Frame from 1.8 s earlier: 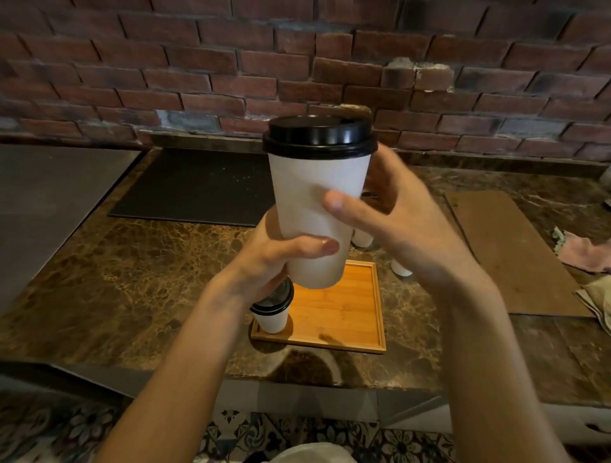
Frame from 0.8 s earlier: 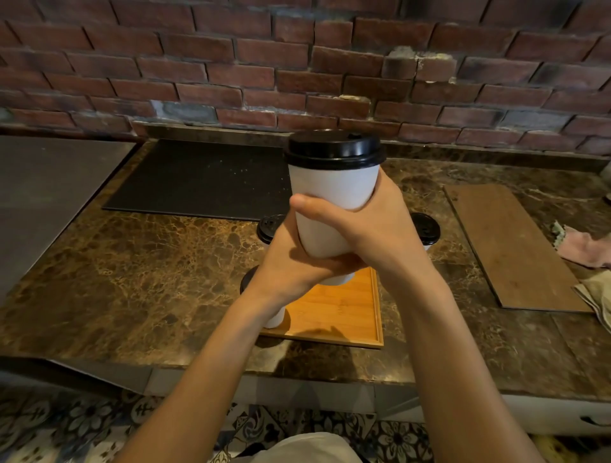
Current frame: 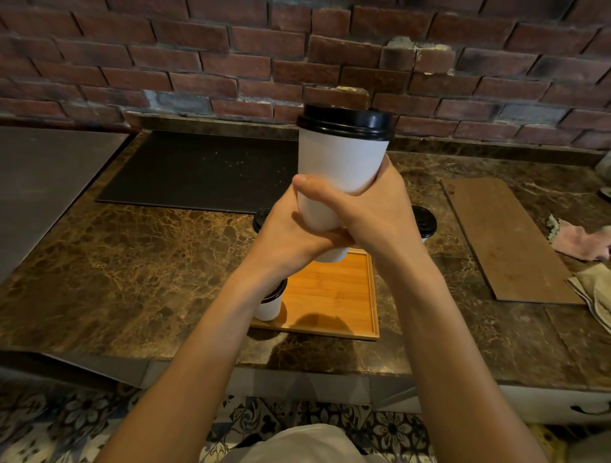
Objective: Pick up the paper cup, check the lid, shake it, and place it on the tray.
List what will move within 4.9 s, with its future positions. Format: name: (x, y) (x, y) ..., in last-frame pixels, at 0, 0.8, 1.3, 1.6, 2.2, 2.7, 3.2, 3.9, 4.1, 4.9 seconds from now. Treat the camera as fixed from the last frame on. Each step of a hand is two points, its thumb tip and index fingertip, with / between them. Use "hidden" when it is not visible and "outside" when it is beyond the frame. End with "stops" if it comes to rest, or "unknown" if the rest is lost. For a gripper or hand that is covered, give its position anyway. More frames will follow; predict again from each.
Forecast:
white paper cup with black lid: (339, 179) (336, 192) (332, 176) (334, 179) (340, 187) (336, 184) (336, 185) (343, 203) (340, 198) (332, 182)
left hand: (351, 235)/(331, 188) (352, 245)/(348, 201) (348, 227)/(339, 183) (347, 228)/(332, 185) (353, 239)/(360, 191) (350, 237)/(346, 195) (350, 235)/(340, 197) (348, 255)/(366, 204) (345, 249)/(363, 201) (343, 232)/(337, 187)
right hand: (295, 177)/(345, 142) (314, 197)/(315, 165) (292, 185)/(334, 147) (295, 182)/(336, 153) (321, 197)/(321, 164) (309, 195)/(330, 157) (297, 192)/(340, 155) (323, 221)/(322, 172) (319, 214)/(322, 169) (297, 184)/(342, 152)

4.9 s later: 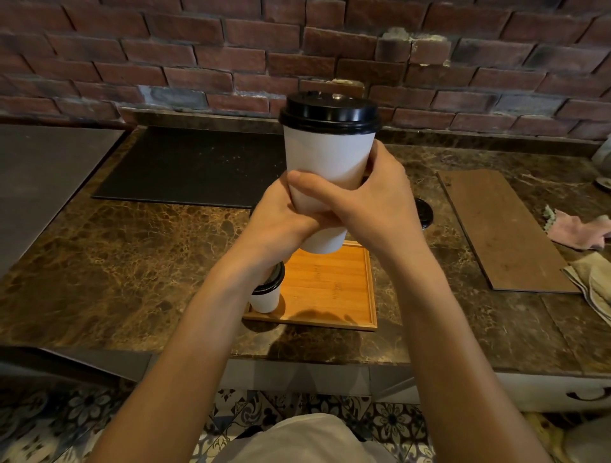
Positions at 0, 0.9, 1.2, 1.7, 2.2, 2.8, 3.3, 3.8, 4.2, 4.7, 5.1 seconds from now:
white paper cup with black lid: (327, 170) (334, 183) (333, 174) (332, 175) (339, 171) (337, 176) (329, 168) (336, 169) (330, 184) (330, 173) (331, 169)
left hand: (338, 220)/(332, 175) (341, 229)/(355, 177) (345, 223)/(351, 179) (346, 222)/(335, 175) (353, 228)/(354, 178) (355, 225)/(351, 176) (345, 215)/(335, 171) (348, 226)/(347, 176) (344, 235)/(358, 189) (346, 223)/(336, 178) (342, 220)/(333, 170)
right hand: (291, 171)/(337, 140) (322, 186)/(322, 153) (311, 179)/(323, 143) (293, 177)/(334, 141) (322, 183)/(327, 145) (316, 182)/(322, 147) (293, 178)/(333, 141) (309, 186)/(325, 143) (313, 198)/(313, 160) (295, 185)/(328, 146) (294, 174)/(339, 137)

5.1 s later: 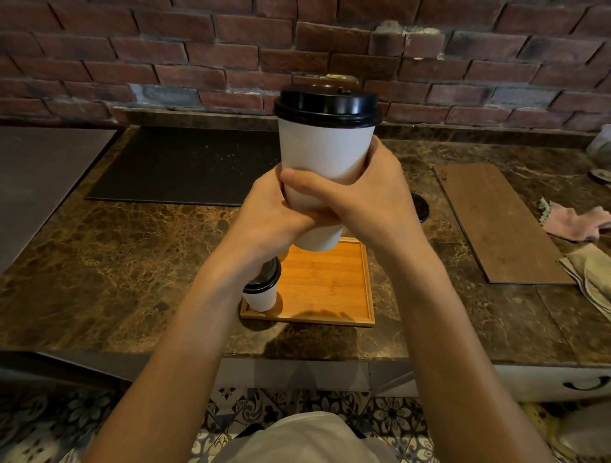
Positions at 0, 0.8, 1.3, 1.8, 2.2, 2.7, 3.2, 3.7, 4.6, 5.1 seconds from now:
white paper cup with black lid: (324, 165) (323, 171) (320, 160) (327, 159) (326, 178) (320, 165) (321, 165) (330, 163) (323, 161) (323, 161)
left hand: (336, 217)/(325, 167) (339, 228)/(341, 182) (339, 208)/(324, 163) (352, 214)/(327, 161) (341, 231)/(345, 178) (339, 219)/(324, 170) (340, 214)/(324, 165) (344, 222)/(346, 172) (337, 213)/(328, 169) (340, 214)/(328, 168)
right hand: (285, 171)/(331, 133) (298, 183)/(312, 145) (284, 165)/(332, 128) (302, 160)/(329, 124) (313, 186)/(317, 147) (297, 173)/(316, 135) (287, 167)/(326, 133) (319, 167)/(316, 137) (289, 173)/(324, 134) (294, 168)/(328, 133)

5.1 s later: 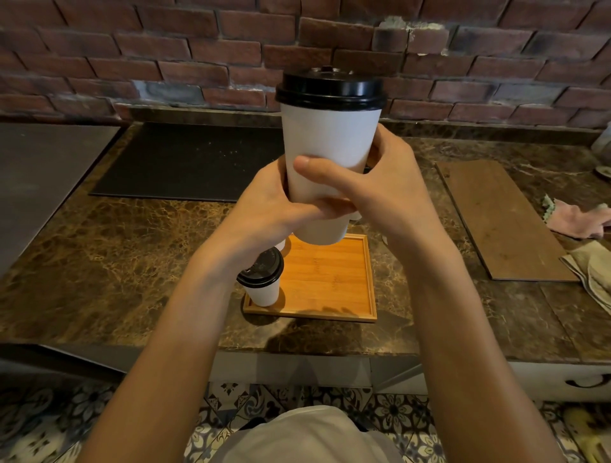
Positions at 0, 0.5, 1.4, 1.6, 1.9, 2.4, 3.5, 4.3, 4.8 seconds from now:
white paper cup with black lid: (327, 154) (332, 162) (325, 150) (322, 150) (327, 144) (332, 150) (327, 151) (327, 150) (360, 175)
left hand: (342, 206)/(330, 161) (344, 219)/(350, 166) (341, 200)/(324, 156) (338, 199)/(320, 156) (342, 198)/(324, 149) (351, 205)/(341, 154) (344, 200)/(324, 151) (337, 212)/(322, 148) (210, 192)/(209, 178)
right hand: (298, 160)/(331, 126) (322, 170)/(322, 136) (288, 161)/(332, 124) (284, 157)/(334, 124) (292, 152)/(331, 121) (315, 166)/(326, 127) (295, 159)/(332, 122) (297, 171)/(337, 118) (331, 199)/(372, 149)

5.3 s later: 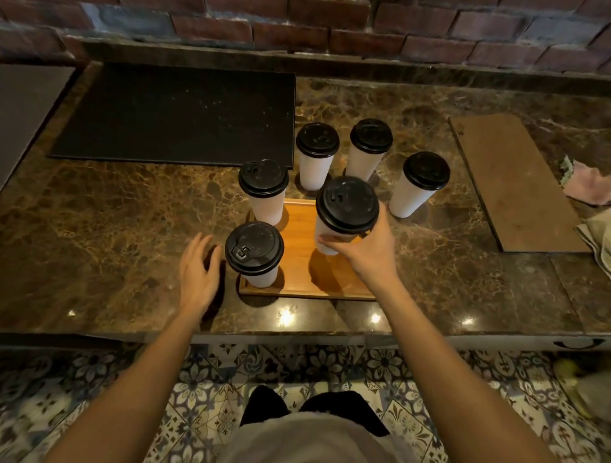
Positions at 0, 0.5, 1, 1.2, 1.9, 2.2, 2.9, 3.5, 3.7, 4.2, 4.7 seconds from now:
white paper cup with black lid: (343, 215) (323, 221) (310, 192) (307, 186) stops
white paper cup with black lid: (316, 156) (316, 156) (316, 156) (316, 156) (316, 156) (316, 156) (318, 144) (340, 68) (351, 62) (371, 229) (348, 249)
left hand: (217, 247)/(210, 236) (225, 250)/(211, 230) (223, 250)/(210, 228) (223, 249)/(210, 228) (224, 247)/(211, 226) (224, 245)/(211, 226) (224, 241)/(212, 227) (229, 242)/(213, 224) (229, 246)/(211, 222) (213, 247)/(208, 237) (341, 334)/(281, 229)
right hand: (318, 238)/(353, 197) (303, 244)/(333, 209) (292, 216)/(323, 184) (290, 207)/(322, 179) (317, 217)/(327, 183) (322, 181)/(340, 157) (299, 153)/(320, 128) (316, 75)/(346, 33) (320, 72)/(357, 18) (330, 283)/(382, 185) (297, 310)/(377, 194)

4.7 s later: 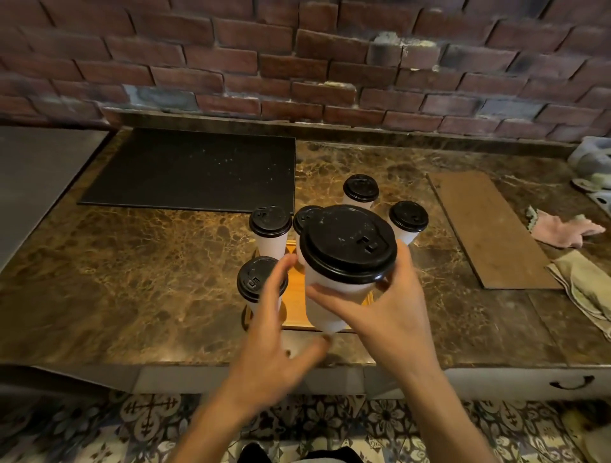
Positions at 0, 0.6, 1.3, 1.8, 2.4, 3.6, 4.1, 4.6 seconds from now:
white paper cup with black lid: (344, 267) (331, 262) (309, 249) (306, 238) (299, 211) (295, 197) (297, 176) (301, 172)
left hand: (339, 331)/(293, 250) (356, 318)/(324, 255) (335, 304)/(338, 237) (324, 288)/(333, 210) (338, 255)/(312, 189) (317, 251)/(322, 185) (328, 221)/(316, 163) (340, 201)/(310, 151)
right hand: (308, 296)/(362, 222) (282, 250)/(283, 181) (256, 182)/(267, 139) (274, 195)/(243, 159) (253, 157)/(249, 136) (248, 125)/(252, 96) (240, 102)/(236, 97) (252, 95)/(263, 105)

